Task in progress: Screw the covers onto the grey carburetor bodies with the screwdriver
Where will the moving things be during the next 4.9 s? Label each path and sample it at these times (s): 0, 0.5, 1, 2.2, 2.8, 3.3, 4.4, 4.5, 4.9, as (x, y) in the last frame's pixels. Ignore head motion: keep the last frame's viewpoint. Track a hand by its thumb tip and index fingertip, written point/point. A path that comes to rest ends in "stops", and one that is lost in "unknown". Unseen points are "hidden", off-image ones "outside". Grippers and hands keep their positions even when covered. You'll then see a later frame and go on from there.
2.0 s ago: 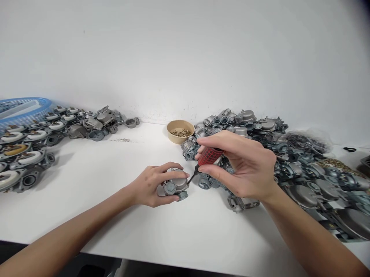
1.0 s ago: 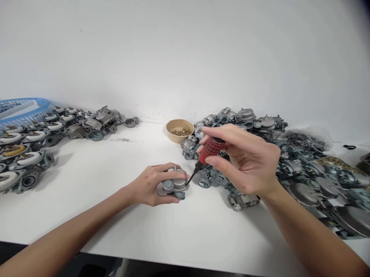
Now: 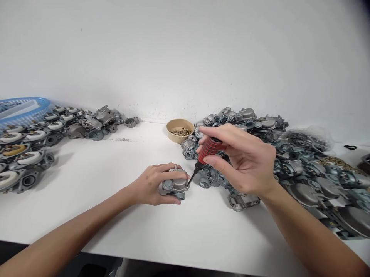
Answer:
red-handled screwdriver: (204, 157) (198, 162) (200, 165) (203, 164) (201, 166) (203, 163) (202, 161) (202, 161) (200, 165)
right hand: (210, 159)/(204, 131) (202, 170)/(190, 143) (197, 171)/(194, 149) (198, 173)/(194, 146) (199, 173)/(194, 152) (198, 171)/(194, 148) (195, 169)/(196, 142) (197, 170)/(196, 145) (198, 170)/(192, 150)

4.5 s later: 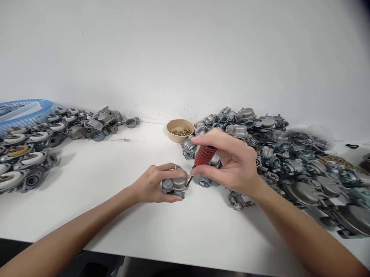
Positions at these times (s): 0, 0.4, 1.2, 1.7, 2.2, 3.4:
left hand: (182, 198)/(188, 177) (182, 198)/(187, 177) (182, 199)/(187, 177) (181, 198)/(187, 177) (182, 198)/(187, 178) (180, 190)/(185, 167)
right hand: (196, 170)/(194, 145) (197, 169)/(191, 150) (196, 161)/(194, 138) (199, 160)/(193, 139) (200, 160)/(191, 139) (194, 170)/(194, 141)

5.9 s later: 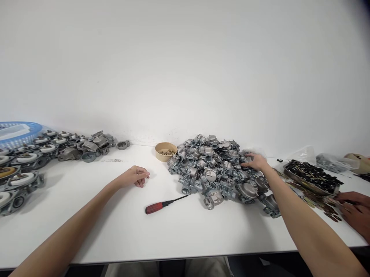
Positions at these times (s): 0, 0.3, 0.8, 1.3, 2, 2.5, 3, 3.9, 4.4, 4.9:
grey carburetor body with white float: hidden hidden hidden hidden outside outside outside outside (86, 177) (167, 175)
left hand: (151, 174)/(147, 180) (151, 174)/(148, 179) (151, 175)/(148, 179) (151, 175)/(149, 179) (153, 171)/(143, 181) (139, 160)/(134, 165) (29, 200)/outside (30, 193)/outside (98, 178)/(91, 171) (169, 185)/(169, 175)
right hand: (244, 158)/(247, 156) (243, 161)/(245, 158) (244, 162)/(245, 160) (244, 159)/(246, 158) (136, 251)/(155, 243) (143, 241)/(152, 237) (143, 243)/(152, 238) (143, 242)/(154, 238) (143, 241)/(152, 237) (139, 245)/(149, 240)

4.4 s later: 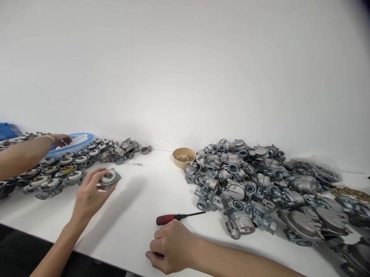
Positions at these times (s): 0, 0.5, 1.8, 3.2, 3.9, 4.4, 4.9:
grey carburetor body with white float: (108, 179) (180, 186) (180, 190) stops
grey metal carburetor cover: hidden hidden hidden (112, 155) (113, 154) (121, 148) (154, 164)
left hand: (117, 182)/(112, 174) (181, 197)/(182, 185) (175, 186)/(178, 184) unknown
right hand: (151, 256)/(161, 254) (147, 260)/(158, 256) (151, 253)/(160, 255) (152, 252)/(163, 254) (151, 252)/(163, 252) (152, 226)/(157, 228) (161, 179)/(165, 154)

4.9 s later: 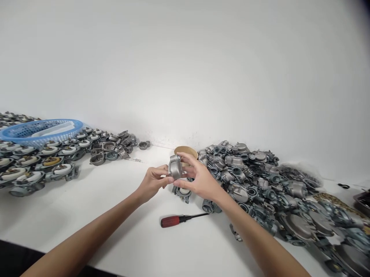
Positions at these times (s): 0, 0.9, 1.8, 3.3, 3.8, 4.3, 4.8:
grey metal carburetor cover: (176, 167) (184, 181) (183, 187) stops
small brass screw: hidden hidden hidden hidden (173, 170) (175, 180) (176, 185)
small brass screw: hidden hidden hidden hidden (175, 170) (176, 180) (192, 183)
left hand: (175, 178)/(173, 184) (184, 202)/(180, 175) (180, 200)/(182, 174) (176, 193)/(181, 179) (172, 175)/(172, 168) (176, 181)/(175, 178) (176, 186)/(178, 185)
right hand: (174, 181)/(176, 153) (184, 191)/(180, 168) (180, 159)/(181, 157) (184, 154)/(185, 153) (176, 170)/(173, 173) (177, 181)/(175, 183) (193, 182)/(192, 184)

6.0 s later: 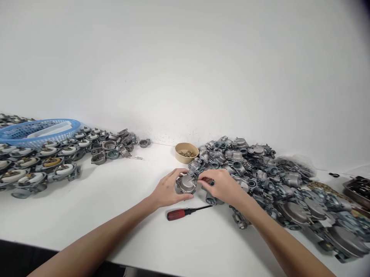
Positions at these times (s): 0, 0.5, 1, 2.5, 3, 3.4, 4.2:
red-handled screwdriver: (186, 212) (186, 211) (222, 183) (211, 166) (211, 168) (207, 171) (208, 170)
grey metal carburetor cover: (187, 182) (186, 183) (191, 187) stops
small brass screw: (198, 182) hidden hidden (197, 195) stops
left hand: (192, 196)/(188, 172) (192, 194)/(192, 178) (196, 198)/(195, 182) (194, 202)/(193, 185) stops
right hand: (200, 181)/(197, 183) (175, 223)/(168, 226) (231, 173)/(225, 172) (216, 159)/(214, 159) (217, 161)/(212, 161) (218, 164)/(207, 163) (212, 168)/(204, 159)

